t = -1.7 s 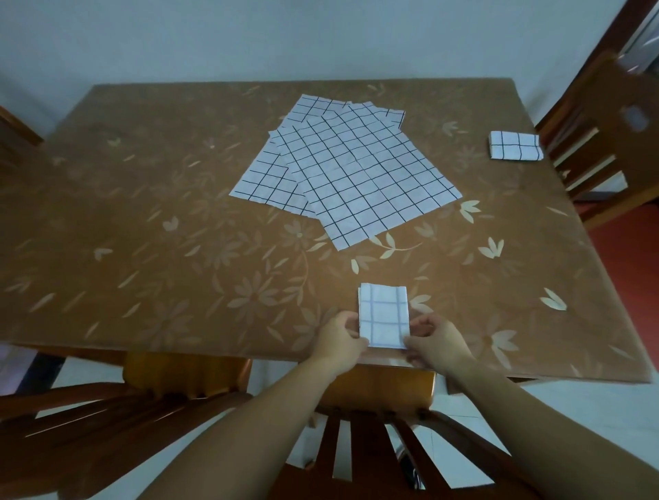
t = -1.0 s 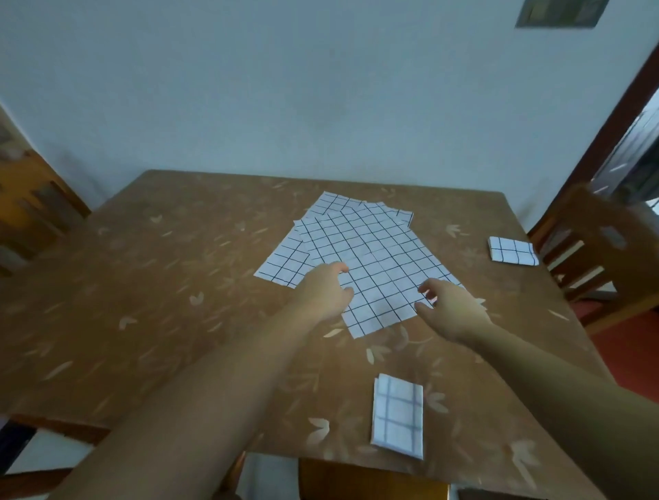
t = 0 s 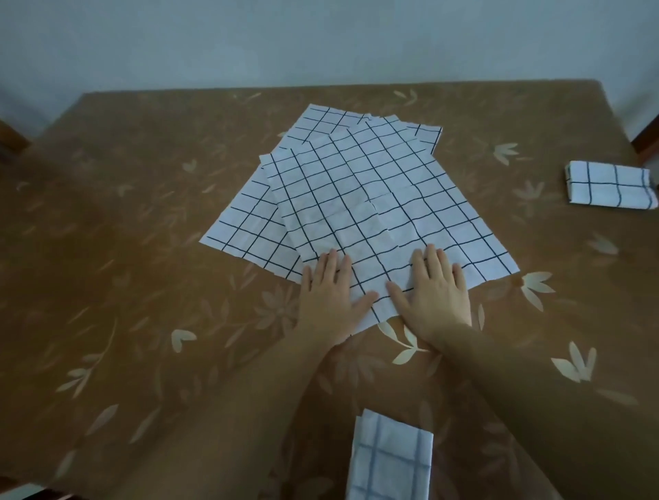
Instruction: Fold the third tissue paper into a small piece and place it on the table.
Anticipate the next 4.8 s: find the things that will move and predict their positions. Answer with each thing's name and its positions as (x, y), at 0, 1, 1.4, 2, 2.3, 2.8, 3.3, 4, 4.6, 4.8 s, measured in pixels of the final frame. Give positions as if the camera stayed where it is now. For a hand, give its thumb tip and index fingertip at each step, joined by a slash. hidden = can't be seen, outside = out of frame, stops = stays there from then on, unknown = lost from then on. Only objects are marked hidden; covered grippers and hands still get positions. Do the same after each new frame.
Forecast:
white napkin with black grid: (379, 211) (353, 306) (361, 343) (327, 400) (233, 398) outside hidden hidden hidden hidden
left hand: (375, 289)/(346, 253) (296, 322)/(303, 326) (292, 315)/(268, 298) (267, 286)/(286, 238) outside unknown
right hand: (390, 280)/(418, 249) (372, 361)/(391, 385) (364, 430)/(395, 448) (341, 336)/(345, 304) (313, 389)/(363, 404) unknown

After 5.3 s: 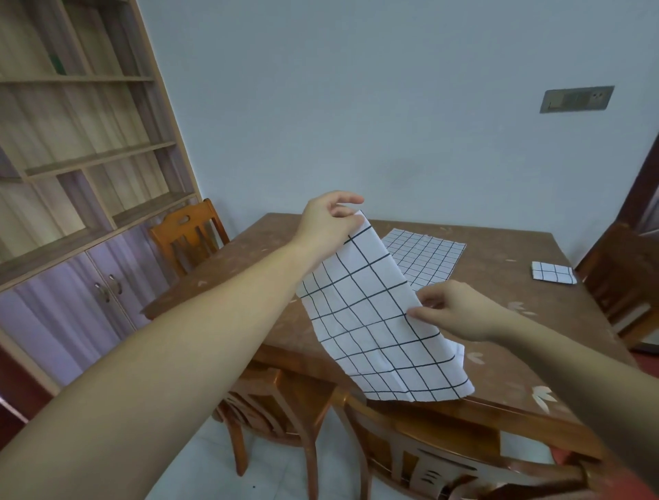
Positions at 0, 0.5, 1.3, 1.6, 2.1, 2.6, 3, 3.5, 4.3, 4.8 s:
white napkin with black grid: (376, 320) (386, 330) (388, 333) (412, 329) (404, 306) (402, 326) (391, 335) (391, 301) (301, 307) (258, 293)
left hand: (358, 216)/(362, 200) (355, 221)/(359, 210) (362, 266)/(362, 268) (400, 286)/(392, 288) (391, 270)/(385, 281) (365, 238)/(377, 242) (338, 254)/(353, 255) (329, 264)/(327, 268) (237, 284)/(238, 272) (201, 267)/(205, 266)
right hand: (408, 310)/(410, 322) (394, 288)/(406, 305) (433, 308)/(467, 305) (421, 290)/(450, 296) (449, 236)/(451, 233) (440, 266)/(461, 274) (417, 300)/(425, 294) (440, 271)/(457, 244) (353, 281)/(351, 264) (308, 265)/(311, 267)

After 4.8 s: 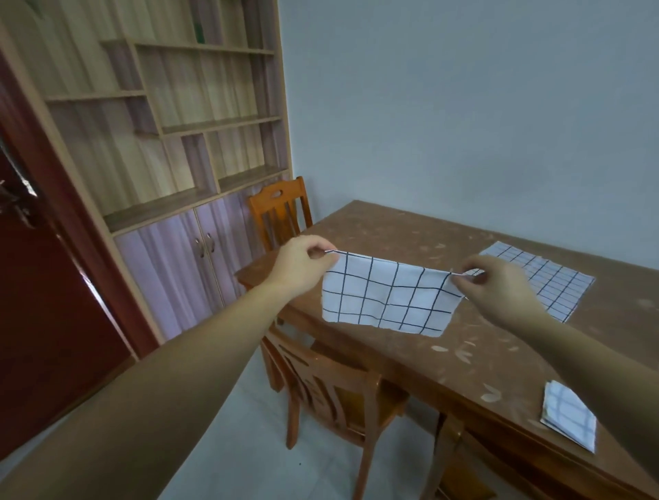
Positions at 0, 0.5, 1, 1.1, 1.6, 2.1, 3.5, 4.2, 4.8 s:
white napkin with black grid: (390, 294) (408, 301) (459, 295) (462, 288) (483, 284) (490, 292) (524, 273) (521, 283) (523, 282)
left hand: (335, 252)/(338, 251) (418, 233)/(419, 238) (436, 238)/(416, 252) (437, 240)/(423, 245) (447, 216)/(414, 251) (499, 213)/(478, 232) (503, 256)/(489, 260) (486, 255)/(483, 255) (475, 248)/(478, 241)
right hand: (455, 275)/(457, 278) (420, 257)/(428, 270) (465, 227)/(460, 247) (473, 225)/(465, 244) (506, 213)/(494, 237) (504, 219)/(499, 246) (550, 262)/(535, 260) (566, 257)/(568, 234) (574, 261)/(572, 245)

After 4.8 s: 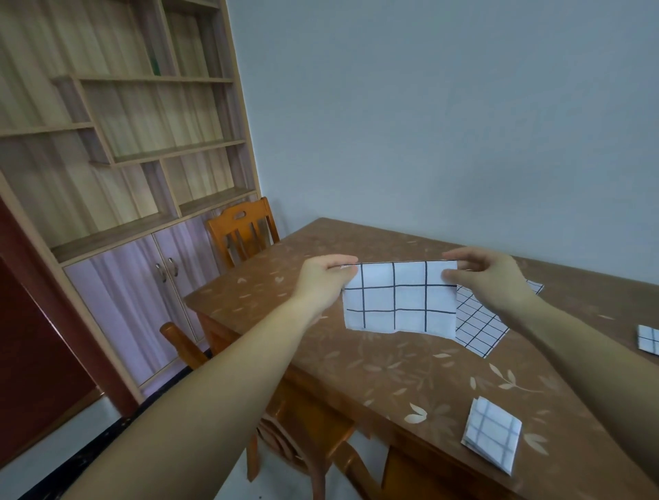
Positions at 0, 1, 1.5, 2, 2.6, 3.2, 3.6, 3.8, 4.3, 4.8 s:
white napkin with black grid: (399, 298) (401, 321) (406, 328) (399, 328) (391, 317) (400, 291) (411, 283) (413, 305) (406, 303) (395, 295)
left hand: (352, 266)/(357, 258) (372, 304)/(369, 298) (401, 280)/(395, 300) (397, 300)/(395, 306) (381, 276)/(376, 299) (375, 277)/(383, 286) (373, 289)/(389, 281) (370, 290)/(381, 286) (369, 267)/(383, 290) (362, 277)/(375, 281)
right hand: (445, 275)/(443, 258) (432, 283)/(434, 288) (423, 268)/(422, 271) (410, 271)/(409, 274) (432, 278)/(430, 278) (411, 297)/(400, 299) (434, 292)/(411, 285) (438, 298)/(418, 293) (448, 287)/(413, 290) (419, 307)/(415, 297)

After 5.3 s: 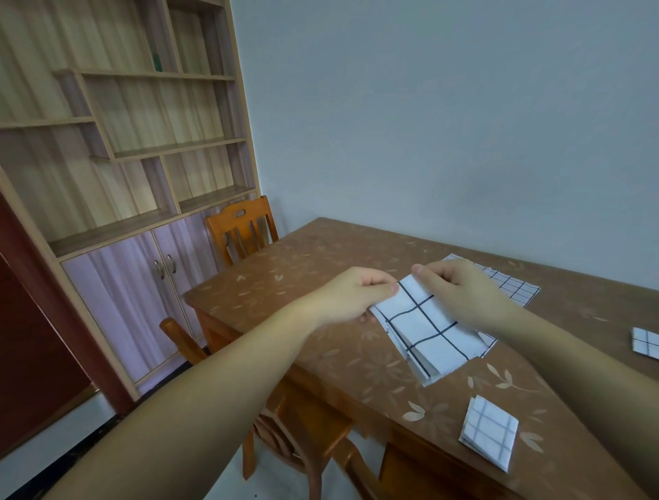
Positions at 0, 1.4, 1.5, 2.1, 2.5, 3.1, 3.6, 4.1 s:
white napkin with black grid: (427, 330) (397, 278) (387, 281) (279, 288) (288, 307) (300, 323) (294, 322) (294, 320)
left hand: (394, 283)/(405, 298) (386, 305)/(390, 296) (374, 305)/(380, 295) (245, 296)/(248, 300) (258, 310)/(265, 314) (275, 324)/(280, 327) (272, 318)/(272, 321) (302, 300)/(308, 300)
right hand: (412, 265)/(446, 288) (405, 290)/(396, 293) (392, 290)/(385, 297) (270, 278)/(269, 284) (280, 314)/(280, 316) (294, 332)/(294, 326) (295, 326)/(296, 329) (324, 318)/(335, 319)

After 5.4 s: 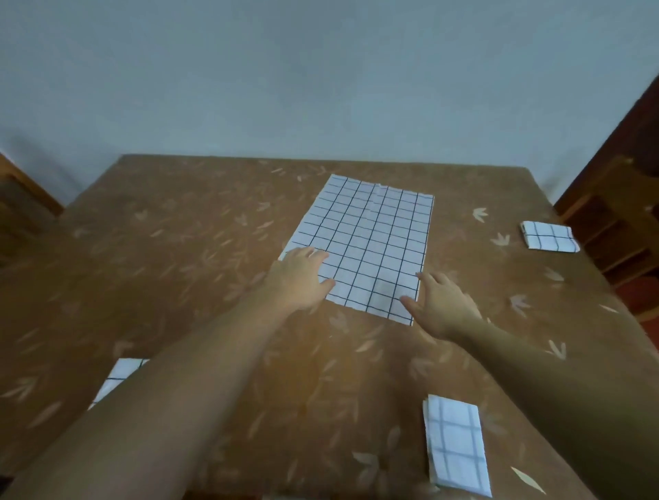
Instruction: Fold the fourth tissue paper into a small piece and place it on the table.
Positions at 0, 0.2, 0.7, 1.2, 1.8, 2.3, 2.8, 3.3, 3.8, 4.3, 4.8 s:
white napkin with black grid: (366, 242) (366, 242) (361, 243) (362, 261) (382, 305) (383, 304) (377, 303) (365, 247) (350, 304) outside outside
left hand: (333, 276)/(326, 248) (342, 272)/(335, 253) (345, 269)/(328, 250) (344, 302)/(335, 298) (365, 290)/(362, 269) (364, 279)/(359, 273) (355, 245)/(348, 247) (334, 195)/(301, 194) (300, 216)/(265, 196) outside/(139, 443) outside
right hand: (401, 293)/(418, 270) (391, 285)/(404, 267) (372, 279)/(392, 259) (390, 305)/(386, 303) (408, 297)/(410, 287) (402, 285)/(400, 282) (408, 252)/(410, 253) (413, 210)/(431, 209) (386, 266)/(422, 285) unknown

